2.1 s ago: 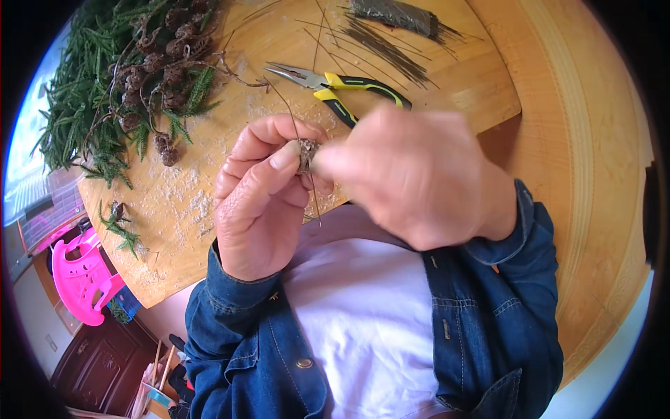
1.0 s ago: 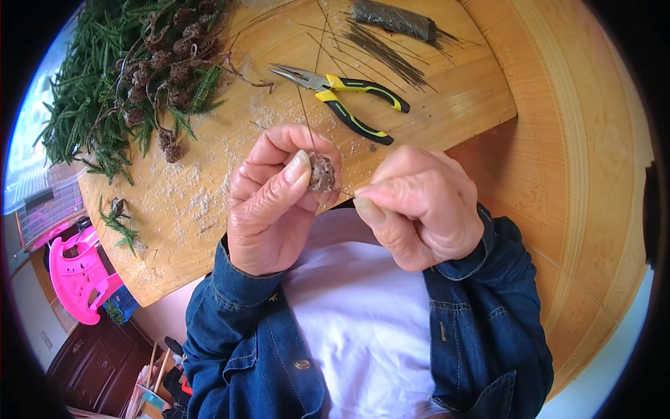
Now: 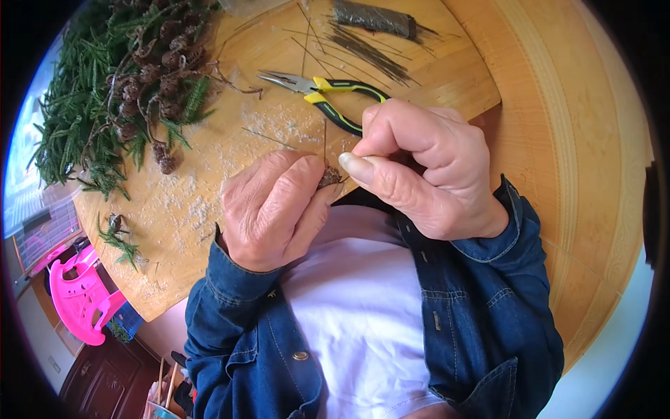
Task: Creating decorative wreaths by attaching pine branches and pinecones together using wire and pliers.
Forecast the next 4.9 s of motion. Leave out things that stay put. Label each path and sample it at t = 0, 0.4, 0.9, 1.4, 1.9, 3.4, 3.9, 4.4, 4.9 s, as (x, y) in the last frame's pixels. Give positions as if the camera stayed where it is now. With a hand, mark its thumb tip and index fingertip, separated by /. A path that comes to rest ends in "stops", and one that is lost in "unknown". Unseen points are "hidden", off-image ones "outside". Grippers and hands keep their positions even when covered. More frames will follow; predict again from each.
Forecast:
small frosted pinecone: (330, 177) (297, 192) (276, 188) (284, 205) (278, 224) (291, 205) (252, 186) (282, 193) (299, 184)
thin wire piece: (326, 162) (312, 183) (281, 170) hidden hidden (295, 186) (264, 162) (281, 166) (297, 169)
left hand: (326, 189)/(322, 165) (304, 206)/(297, 181) (284, 202)/(280, 185) (285, 213)/(299, 198) (271, 233)/(292, 215) (295, 218)/(289, 190) (261, 199)/(236, 171) (253, 198)/(238, 175) (85, 201)/(84, 189)
right hand: (352, 164)/(367, 167) (286, 171)/(303, 167) (276, 177)/(298, 180) (293, 203)/(293, 202) (296, 225)/(289, 217) (294, 195)/(319, 195) (291, 191)/(300, 174) (288, 208)/(267, 197) (305, 193)/(283, 185)

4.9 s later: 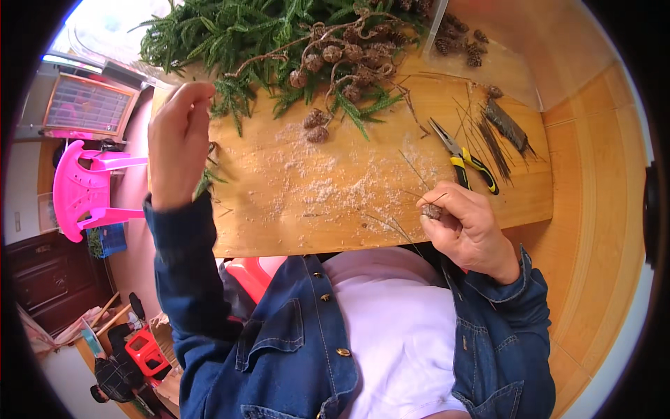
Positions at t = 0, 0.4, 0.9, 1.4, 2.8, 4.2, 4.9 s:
small frosted pinecone: (431, 212) (429, 221) (431, 204) (426, 184) (440, 192) (451, 195) (459, 191)
thin wire piece: (435, 201) (431, 211) (432, 190) (427, 169) (442, 180) (454, 185) (462, 180)
green pine sprig: (231, 102) (227, 92) (244, 115) (368, 151) (396, 169) (408, 187) (417, 191)
left hand: (201, 102)/(208, 90) (210, 88)/(210, 79) (213, 112)/(217, 116) (351, 164)/(346, 143) (389, 163)/(384, 130) (411, 180)/(408, 154) (407, 186)/(408, 169)
right hand: (428, 220)/(423, 207) (429, 228)/(425, 213) (425, 219)/(423, 197) (427, 199)/(409, 170) (437, 207)/(430, 185) (441, 207)/(448, 190) (451, 203)/(451, 184)

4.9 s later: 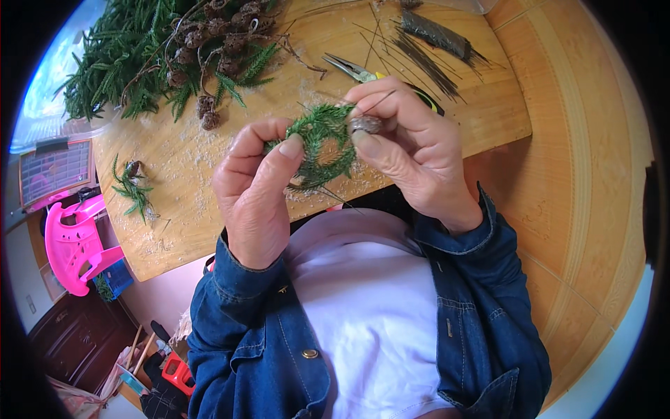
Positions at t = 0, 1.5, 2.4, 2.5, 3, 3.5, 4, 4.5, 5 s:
small frosted pinecone: (366, 125) (325, 153) (314, 163) (317, 166) (304, 195) (304, 196) (305, 198) (305, 199) (295, 194)
thin wire piece: (365, 111) (293, 126) (304, 135) (308, 126) hidden hidden hidden hidden hidden
green pine sprig: (321, 141) (303, 137) (307, 140) (280, 161) (294, 168) (303, 168) (271, 148) (292, 178) (292, 175)
left hand: (288, 142)/(290, 121) (296, 155)/(287, 139) (301, 153)/(298, 136) (304, 154)/(301, 137) (308, 174)/(308, 157) (314, 176)/(312, 159) (312, 159)/(308, 138) (306, 193)/(306, 168) (292, 190)/(293, 165)
right hand: (359, 144)/(352, 120) (315, 166)/(318, 105) (330, 132)/(330, 92) (320, 134)/(318, 106) (339, 181)/(323, 168) (345, 158)/(335, 151) (333, 151)/(342, 135) (331, 168)/(327, 150) (322, 168)/(333, 145)

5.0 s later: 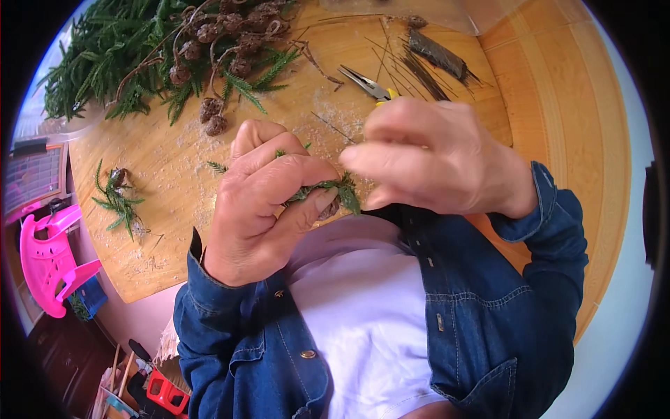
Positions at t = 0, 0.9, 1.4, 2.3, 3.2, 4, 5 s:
small frosted pinecone: (329, 207) (337, 212) (306, 174) (301, 186) (306, 193) (306, 195) (288, 191)
thin wire piece: hidden hidden (303, 132) (304, 133) (303, 137) (305, 137) (284, 133)
green pine sprig: (325, 189) (329, 197) (307, 152) (311, 164) (317, 172) (319, 172) (304, 167)
yellow and black needle-nose pliers: (383, 95) (383, 95) (383, 95) (402, 104) (394, 169) (392, 164) (405, 173)
left hand: (322, 203)/(328, 179) (326, 212)/(338, 192) (296, 159)/(291, 139) (297, 151)/(295, 142) (296, 152)/(303, 143) (295, 151)/(302, 145) (271, 144)/(278, 133)
right hand: (369, 184)/(380, 163) (362, 207)/(380, 186) (409, 142)/(420, 119) (426, 140)/(425, 124) (431, 224)/(419, 196) (426, 212)/(413, 188) (429, 199)/(422, 178)

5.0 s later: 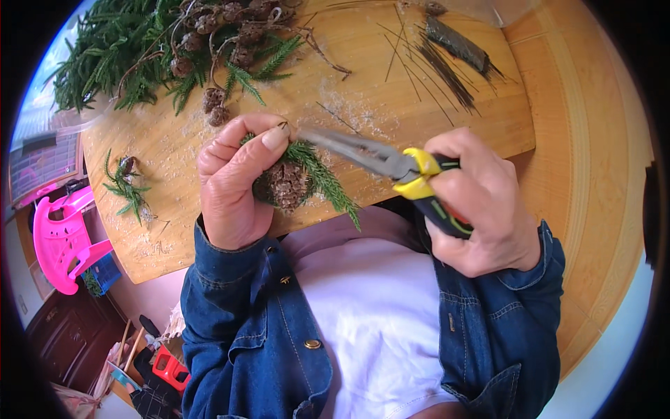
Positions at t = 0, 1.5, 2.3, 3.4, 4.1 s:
small frosted pinecone: (287, 185) (303, 206) (309, 199) (99, 199) hidden
thin wire piece: (284, 125) (298, 160) (302, 153) hidden hidden
green pine sprig: (305, 160) (311, 179) (314, 174) (88, 187) (126, 175)
yellow and black needle-nose pliers: (415, 173) (402, 182) (399, 182) (385, 133) (390, 93)
left hand: (270, 136)/(278, 124) (287, 174)/(280, 149) (287, 167)/(282, 142) (88, 216)/(76, 215) (100, 215)/(106, 212)
right hand: (440, 202)/(432, 181) (448, 244)/(420, 205) (440, 238)/(425, 209) (411, 181)/(411, 155) (426, 114)/(440, 98)

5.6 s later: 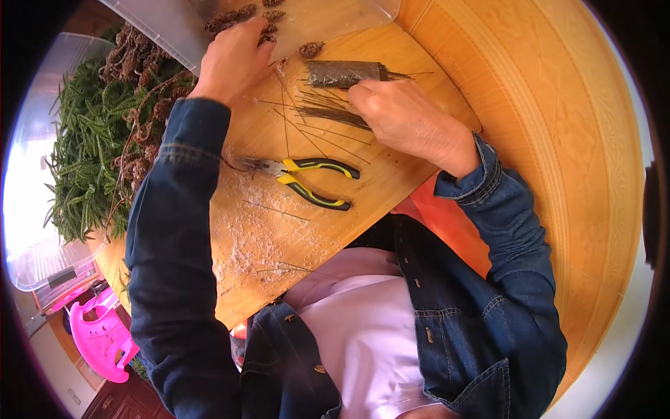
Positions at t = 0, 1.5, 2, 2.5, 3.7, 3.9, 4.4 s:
small frosted pinecone: hidden (279, 226) (274, 219) (274, 229) (283, 230) (282, 230) (289, 215)
thin wire piece: hidden (328, 93) (320, 92) (288, 234) (274, 227) (274, 228) (273, 213)
left hand: (266, 43)/(265, 29) (286, 245)/(276, 208) (274, 237)/(271, 204) (288, 250)/(265, 210) (283, 253)/(272, 213) (282, 251)/(274, 211) (283, 232)/(288, 190)
right hand: (371, 108)/(369, 106) (354, 95)/(361, 96) (345, 98)/(352, 100) (320, 234)/(317, 229) (322, 227)/(305, 227) (324, 227)/(307, 228) (330, 218)/(313, 217)

